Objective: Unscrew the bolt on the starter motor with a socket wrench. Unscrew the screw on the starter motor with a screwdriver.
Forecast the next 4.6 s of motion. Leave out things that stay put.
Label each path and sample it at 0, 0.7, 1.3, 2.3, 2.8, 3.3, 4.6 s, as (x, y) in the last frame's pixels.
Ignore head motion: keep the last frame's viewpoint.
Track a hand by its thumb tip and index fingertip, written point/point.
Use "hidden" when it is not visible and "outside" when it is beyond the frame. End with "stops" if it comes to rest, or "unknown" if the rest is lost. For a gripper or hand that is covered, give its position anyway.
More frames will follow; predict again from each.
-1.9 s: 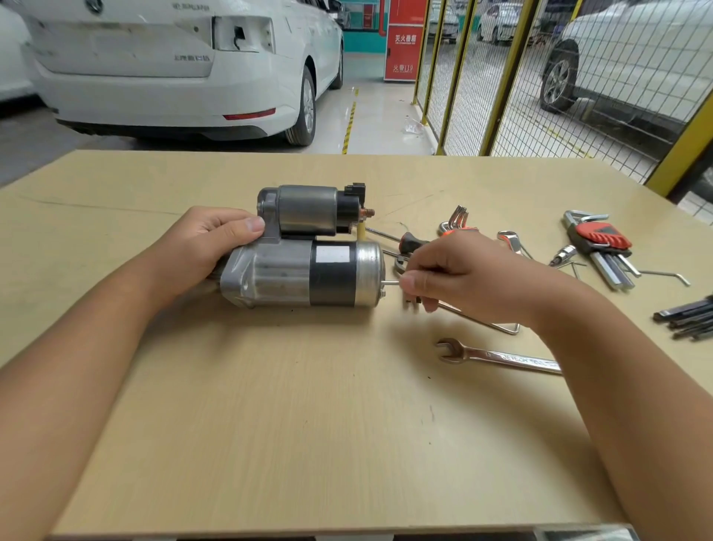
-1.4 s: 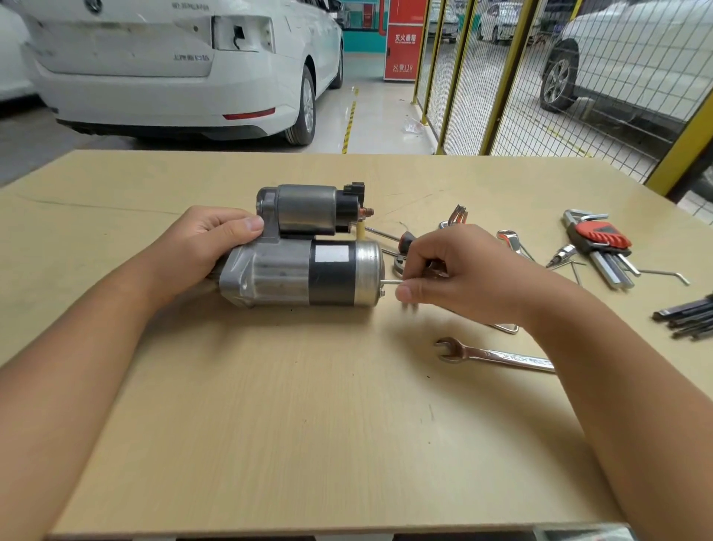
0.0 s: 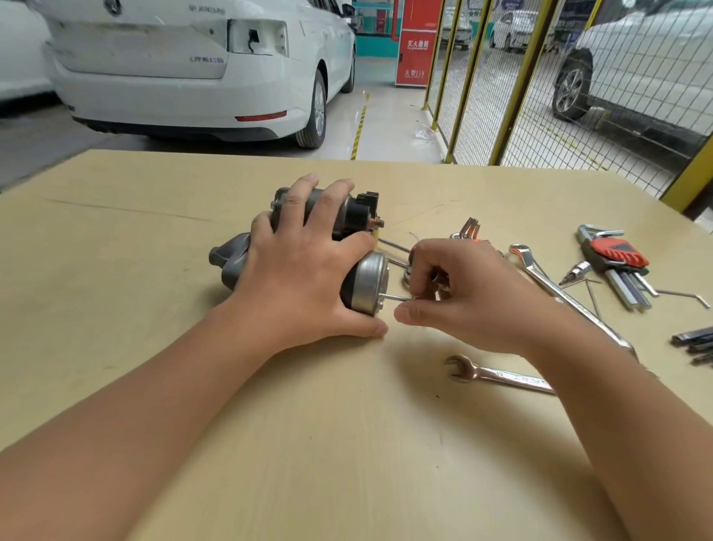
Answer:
silver and black starter motor: (317, 254) (323, 260) (322, 258) (286, 232) (297, 226) (298, 224) (307, 225)
long silver through bolt: (396, 298) (371, 308) (371, 308) (371, 308) (371, 308) (371, 308) (400, 262)
chrome socket wrench: hidden (431, 261) (412, 268) (417, 260) (432, 281) (447, 302) (487, 340)
black plastic fork lever: (419, 301) (419, 301) (419, 301) (419, 301) (419, 301) (378, 330) (406, 307)
left hand: (389, 330)/(364, 250) (341, 326)/(363, 257) (352, 334)/(368, 251) (382, 273)/(374, 254) (394, 261)/(386, 263) (394, 259)/(393, 259) (389, 319)/(399, 294)
right hand: (395, 310)/(421, 297) (425, 265)/(410, 259) (389, 270)/(417, 298) (392, 261)/(415, 269) (423, 244)/(418, 255) (417, 247)/(442, 276) (410, 262)/(415, 264)

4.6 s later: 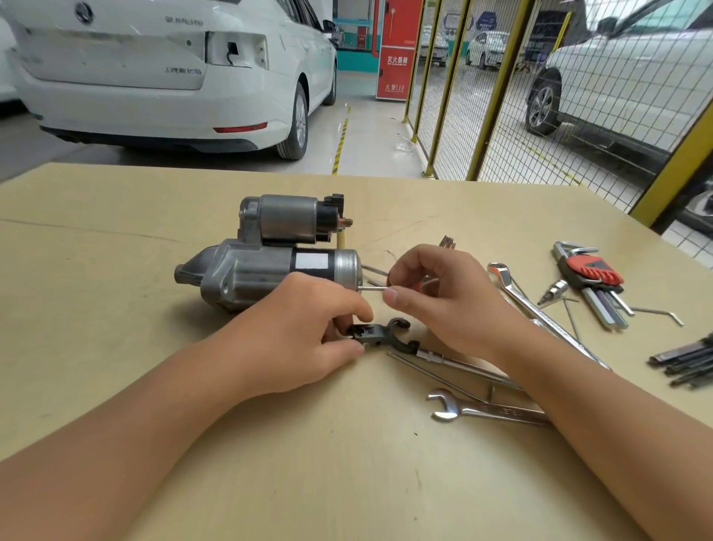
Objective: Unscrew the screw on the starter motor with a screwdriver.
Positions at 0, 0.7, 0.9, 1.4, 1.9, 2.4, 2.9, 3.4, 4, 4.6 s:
black plastic fork lever: (381, 335) (376, 332) (357, 329) (357, 327) (327, 379) (306, 391) (266, 413) (254, 412) stops
left hand: (364, 348)/(374, 321) (356, 324)/(371, 306) (355, 302)/(368, 283) (365, 313)/(374, 294) (365, 353)/(361, 340) (336, 376)/(340, 362) (325, 392)/(327, 379) (343, 383)/(326, 371) (361, 365)/(392, 268) (360, 366)/(386, 272)
right hand: (385, 286)/(390, 288) (382, 292)/(389, 296) (386, 276)/(385, 303) (383, 282)/(387, 306) (380, 298)/(391, 302) (383, 285)/(389, 300) (389, 271)/(389, 307) (386, 288)/(394, 299) (385, 277)/(386, 304) (391, 273)/(383, 302)

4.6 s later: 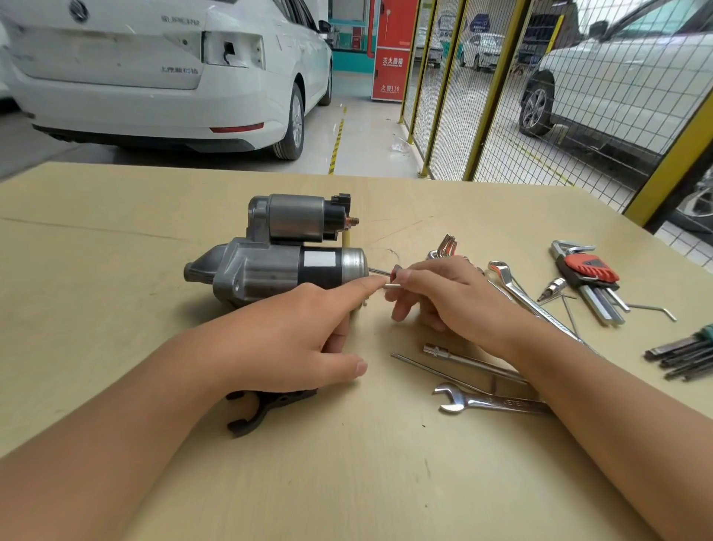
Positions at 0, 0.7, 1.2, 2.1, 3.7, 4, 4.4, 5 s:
long silver through bolt: (390, 286) (382, 287) (384, 287) (381, 286) (369, 287) (377, 284) (381, 285) (385, 285)
left hand: (368, 361)/(393, 269) (363, 366)/(385, 328) (362, 377)/(379, 338) (362, 373)/(381, 331) (546, 207)/(523, 231) (316, 221)/(306, 229) (279, 228)/(282, 229) (277, 231)/(257, 186)
right hand: (397, 270)/(389, 299) (397, 277)/(400, 298) (393, 293)/(401, 289) (395, 279)/(396, 303) (416, 304)/(400, 276) (389, 272)/(402, 304) (397, 268)/(407, 307) (393, 294)/(410, 286)

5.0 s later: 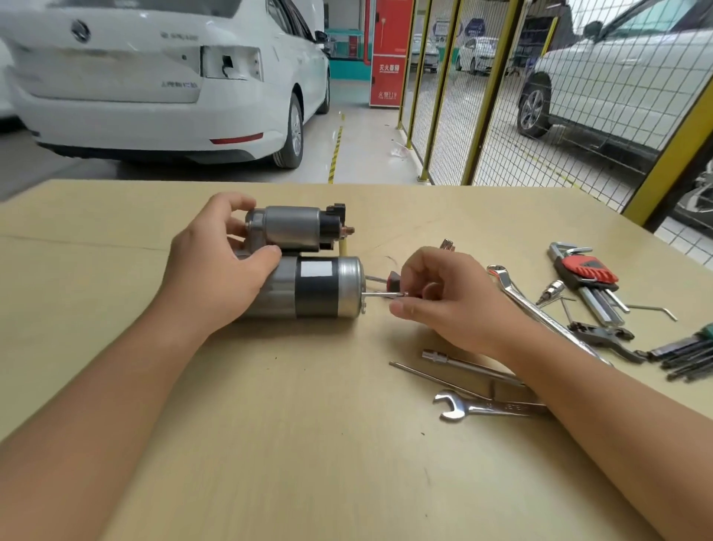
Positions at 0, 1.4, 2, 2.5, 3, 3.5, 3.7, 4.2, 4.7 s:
long silver through bolt: (382, 294) (375, 299) (382, 301) (378, 300) (379, 303) (375, 306) (381, 306) (384, 308) (358, 342)
left hand: (273, 244)/(252, 200) (276, 244)/(259, 198) (276, 244)/(258, 196) (276, 245)/(260, 198) (275, 246)/(260, 198) (275, 247)/(261, 198) (274, 246)/(261, 197) (274, 244)/(260, 197) (274, 256)/(269, 201)
right hand: (390, 304)/(407, 295) (387, 298)/(397, 317) (386, 311)/(403, 304) (389, 294)/(399, 316) (386, 312)/(407, 302) (386, 299)/(399, 324) (384, 318)/(402, 312) (384, 318)/(401, 317) (431, 381)/(448, 360)

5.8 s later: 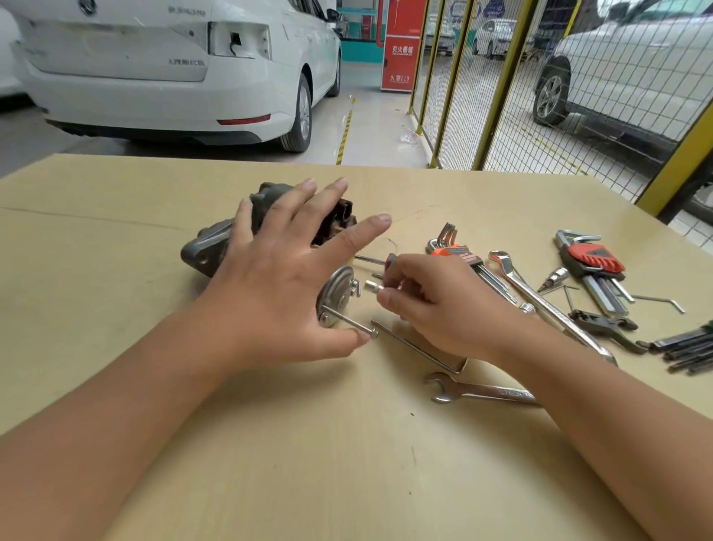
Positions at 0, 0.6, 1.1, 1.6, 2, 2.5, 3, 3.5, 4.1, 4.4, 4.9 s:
chrome socket wrench: (384, 291) (368, 291) (365, 290) (369, 292) (367, 295) (367, 296) (368, 297) (373, 297) stops
left hand: (370, 343)/(388, 215) (393, 336)/(386, 217) (342, 243)/(325, 173) (258, 198)/(247, 238) (260, 199)/(257, 233) (259, 199)/(260, 233) (281, 226)/(271, 222) (289, 231)/(267, 227) (286, 233)/(265, 233) (290, 236)/(269, 229) (300, 311)/(313, 189)
right hand: (377, 293)/(388, 298) (368, 291)/(377, 298) (366, 286)/(385, 307) (368, 298)/(388, 297) (370, 295)/(387, 307) (372, 294)/(396, 319) (379, 298)/(392, 312) (373, 303)/(381, 302) (378, 294)/(392, 313) (375, 302)/(390, 300) (377, 300)/(390, 292)

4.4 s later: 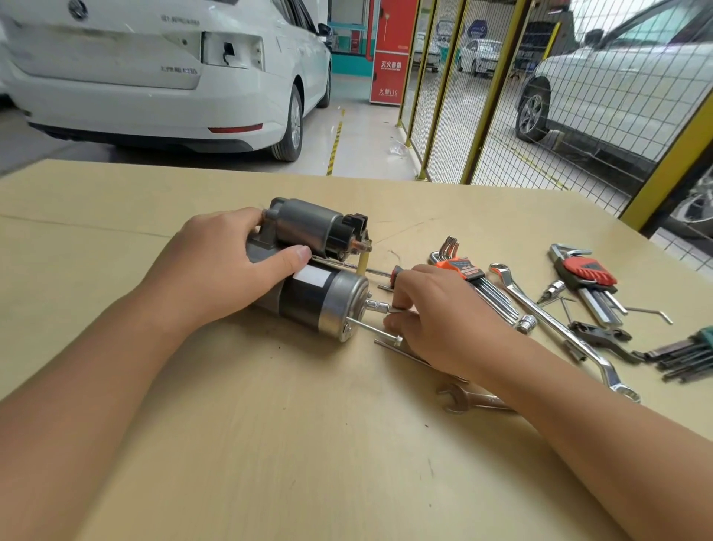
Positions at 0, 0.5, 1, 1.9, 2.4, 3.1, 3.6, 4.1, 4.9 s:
silver and black starter motor: (304, 269) (310, 268) (309, 277) (315, 284) stops
chrome socket wrench: (384, 308) (385, 306) (390, 285) (394, 293) (396, 294) (405, 298) (405, 297) (405, 297) (399, 296)
left hand: (304, 249)/(279, 241) (316, 324)/(325, 203) (324, 326)/(302, 241) (328, 325)/(334, 255) (338, 323)/(334, 249) (338, 316)/(331, 247) stops
right hand: (383, 313)/(398, 312) (385, 312)/(399, 304) (393, 292)/(405, 296) (403, 298)/(415, 318) (404, 292)/(421, 314) (399, 311)/(425, 304) (397, 307)/(420, 302) (406, 309)/(426, 304) (408, 298)/(421, 309)

